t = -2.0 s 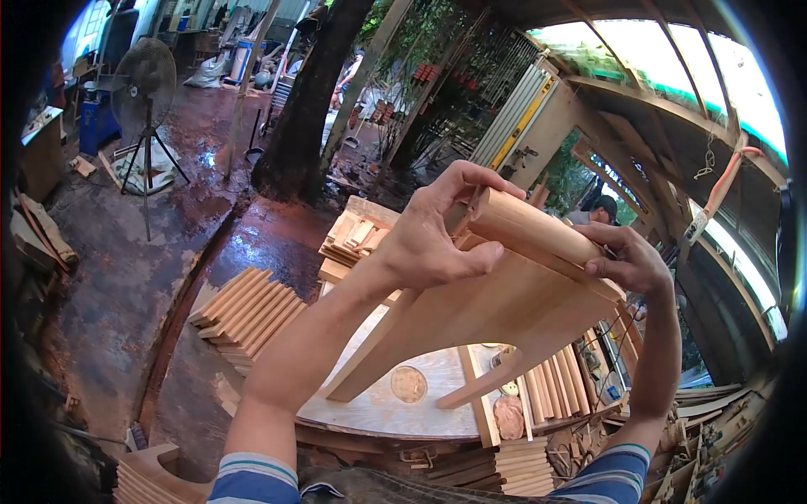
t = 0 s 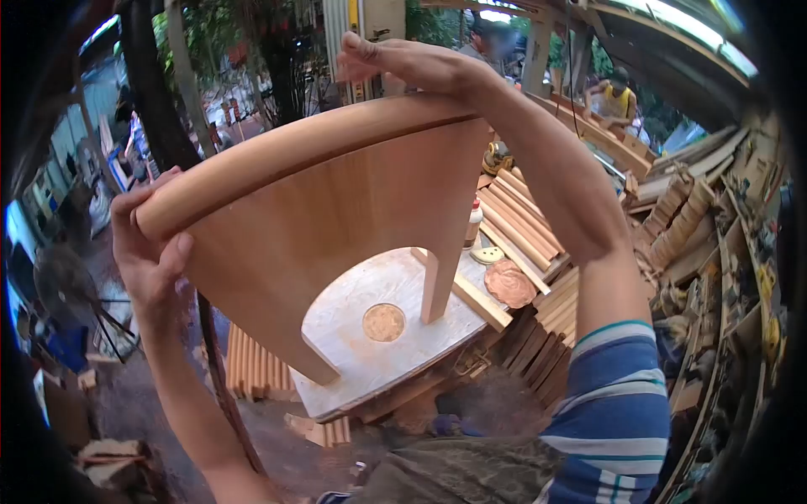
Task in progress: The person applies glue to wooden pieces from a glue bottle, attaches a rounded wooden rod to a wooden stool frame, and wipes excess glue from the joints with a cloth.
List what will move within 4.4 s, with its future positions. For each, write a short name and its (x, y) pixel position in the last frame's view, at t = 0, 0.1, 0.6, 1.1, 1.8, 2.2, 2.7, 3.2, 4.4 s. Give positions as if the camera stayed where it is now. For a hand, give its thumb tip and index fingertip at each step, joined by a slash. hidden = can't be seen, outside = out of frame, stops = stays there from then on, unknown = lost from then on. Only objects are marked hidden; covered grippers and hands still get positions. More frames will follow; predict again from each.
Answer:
rounded wooden rod: (303, 141) (302, 139) (306, 132) (297, 141) (353, 118) (375, 120) (384, 125) (404, 119) (433, 108)
arched wooden stool frame: (343, 227) (340, 224) (303, 247) (328, 228) (384, 196) (432, 194) (420, 199) (418, 190) (453, 202)
left hand: (188, 243)/(153, 187) (184, 234)/(155, 183) (186, 380)/(180, 369) (296, 389)/(306, 390) (244, 383)/(212, 374) (420, 145)/(358, 42) (402, 171)/(358, 94) (402, 166)/(366, 91) (460, 166)/(387, 92)
right hand: (345, 42)/(352, 75) (334, 64)/(355, 93) (335, 54)/(335, 80) (349, 74)/(347, 74) (353, 69)/(372, 91) (378, 72)/(381, 90) (384, 96)/(363, 101) (401, 73)/(383, 76) (463, 155)/(452, 120)

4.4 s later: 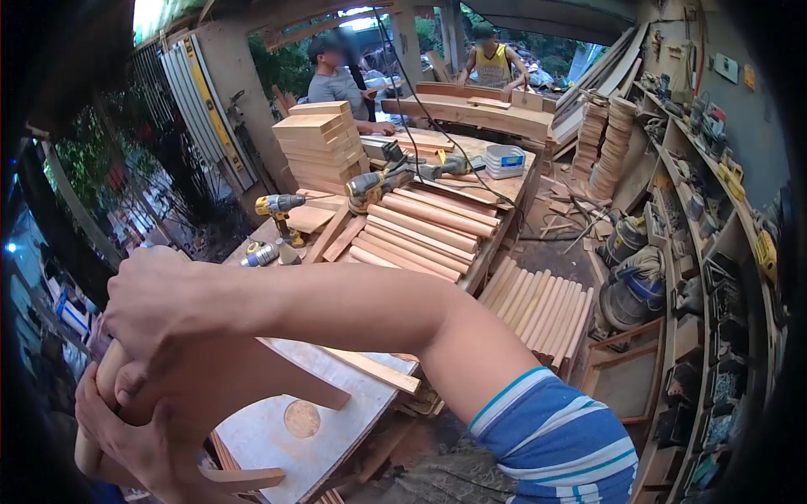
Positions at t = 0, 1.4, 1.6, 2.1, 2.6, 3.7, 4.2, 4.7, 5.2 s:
rounded wooden rod: (113, 359) (128, 346) (113, 367) (119, 347) (116, 338) (117, 356) (85, 384) (89, 382) (110, 385)
arched wooden stool frame: (208, 384) (184, 378) (185, 394) (192, 391) (189, 376) (183, 397) (169, 391) (176, 397) (169, 424)
left hand: (161, 390)/(89, 368) (168, 392)/(91, 361) (162, 389)/(90, 359) (165, 401)/(96, 357) (166, 395)/(109, 358) (155, 367)/(98, 346) (104, 397)/(84, 389) (105, 392)/(77, 376) (135, 449)/(94, 402)
right hand: (145, 397)/(153, 324) (113, 365)/(129, 316) (118, 387)/(144, 327) (220, 136)/(185, 146) (354, 344)/(348, 329) (292, 385)/(282, 370) (282, 377)/(272, 359) (272, 379)/(264, 356) (287, 479)/(275, 442)

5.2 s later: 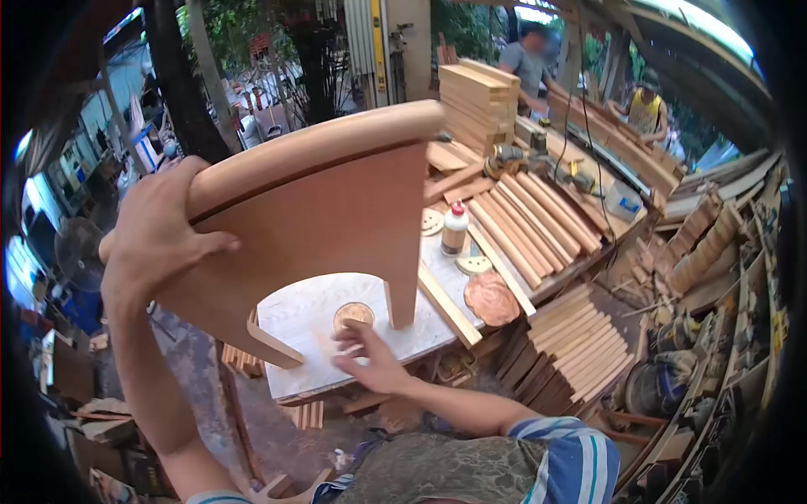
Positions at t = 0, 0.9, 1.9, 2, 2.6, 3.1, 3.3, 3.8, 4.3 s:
rounded wooden rod: (246, 170) (216, 170) (349, 144) (354, 140) (358, 141) (348, 134) (290, 153) (242, 222) (212, 308)
arched wooden stool frame: (290, 239) (290, 259) (387, 233) (392, 225) (395, 223) (381, 228) (343, 235) (307, 285) (324, 333)
orange-stained cloth: (490, 299) (492, 309) (404, 196) (408, 183) (418, 166) (428, 235) (454, 266) (512, 297) (543, 295)
left hand: (221, 247)/(204, 178) (196, 255)/(176, 185) (396, 197)/(362, 142) (399, 192)/(365, 142) (391, 195)/(362, 138) (390, 186)/(343, 123) (316, 196)/(282, 129) (286, 339)/(274, 315) (279, 370)/(275, 316)
right hand: (336, 361)/(345, 321) (485, 306)/(486, 308) (431, 216)/(441, 173) (444, 198)/(451, 165) (458, 189)/(454, 170) (474, 246)/(463, 240) (490, 270)/(484, 266) (536, 298)/(530, 297) (570, 304)/(564, 301)

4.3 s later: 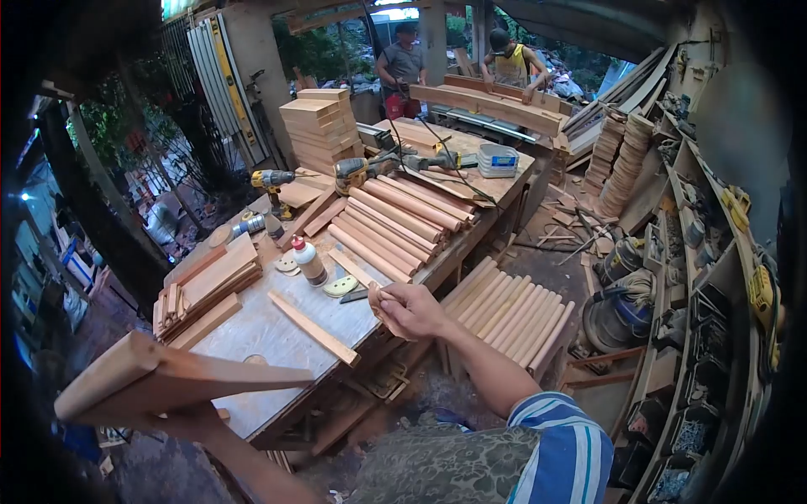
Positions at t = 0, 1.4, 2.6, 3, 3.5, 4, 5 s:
rounded wooden rod: (101, 378) (145, 271) (100, 259) (124, 238) stops
arched wooden stool frame: (170, 384) (187, 315) (152, 286) (167, 285) stops
orange-stained cloth: (377, 300) (360, 357) (288, 292) (246, 211) (214, 252) (201, 238) (203, 213)
left hand: (140, 410)/(143, 379) (124, 339)/(134, 323) (153, 249)/(128, 213) (158, 267)/(134, 231) (163, 265)/(135, 228) stops
right hand: (386, 304)/(384, 302) (360, 344)/(359, 343) (296, 275)/(287, 270) (252, 212)/(245, 206) (221, 253)/(212, 227) (212, 242)/(202, 217) (218, 222)/(201, 202)

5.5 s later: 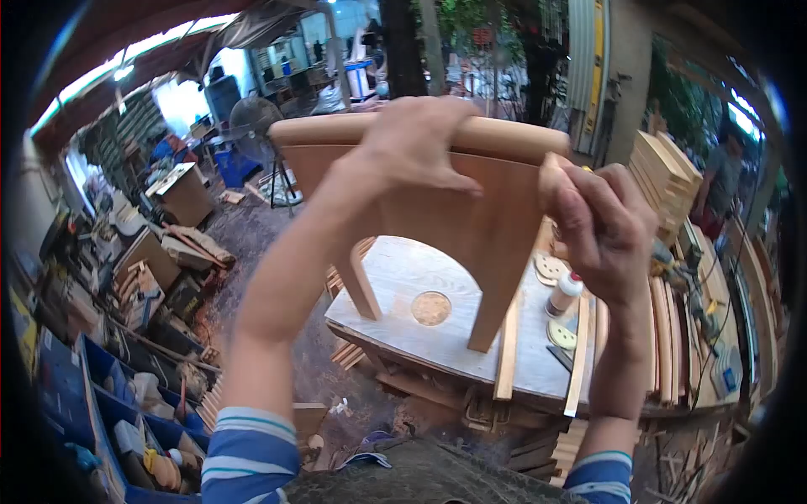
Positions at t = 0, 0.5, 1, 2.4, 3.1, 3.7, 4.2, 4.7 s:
rounded wooden rod: (416, 129) (379, 129) (367, 135) (396, 135) (403, 137) stops
arched wooden stool frame: (422, 208) (375, 195) (367, 196) (403, 206) (414, 209) stops
orange-stained cloth: (551, 183) (558, 150) (532, 158) (624, 270) (629, 268) (632, 260) (614, 263) (626, 271)
left hand: (469, 187)/(471, 114) (369, 179)/(374, 115) (360, 185)/(364, 115) (368, 185)/(369, 113) (372, 198)/(368, 115) (370, 191)/(370, 114) (370, 200)/(365, 116) (366, 204)/(366, 116)
right hand: (566, 189)/(563, 164) (528, 159)/(556, 165) (503, 171)/(525, 168) (540, 207)/(548, 195) (532, 206)/(541, 193) (537, 199)/(543, 190) (517, 202)/(520, 188) (531, 201)/(536, 185)

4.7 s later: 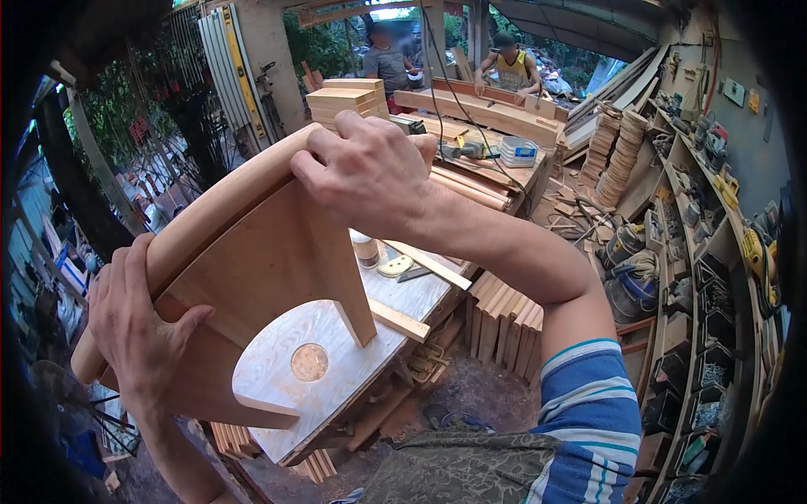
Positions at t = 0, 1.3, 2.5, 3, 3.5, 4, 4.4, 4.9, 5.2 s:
rounded wooden rod: (189, 227) (179, 235) (190, 258) (225, 194) (549, 333) (604, 324) (584, 326) (568, 326) (567, 327)
arched wooden stool frame: (250, 277) (244, 286) (264, 305) (341, 371) (544, 379) (610, 338) (589, 338) (573, 335) (571, 335)
orange-stained cloth: (425, 147) (403, 226) (397, 278) (397, 278) (397, 278) (397, 278) (397, 278) hidden hidden
left hand: (209, 318)/(144, 237) (199, 312)/(145, 238) (211, 337)/(155, 260) outside/(129, 422) (512, 426)/(508, 394) (614, 352)/(600, 332) (525, 398)/(509, 387) (502, 413)/(480, 416) (503, 415)/(480, 417)
right hand: (325, 175)/(320, 161) (404, 227)/(405, 228) (264, 390)/(243, 348) (253, 500)/(236, 450) (475, 430)/(472, 400) (603, 344)/(585, 350) (601, 322)/(592, 332) (586, 323)/(576, 330) (581, 323)/(572, 328)

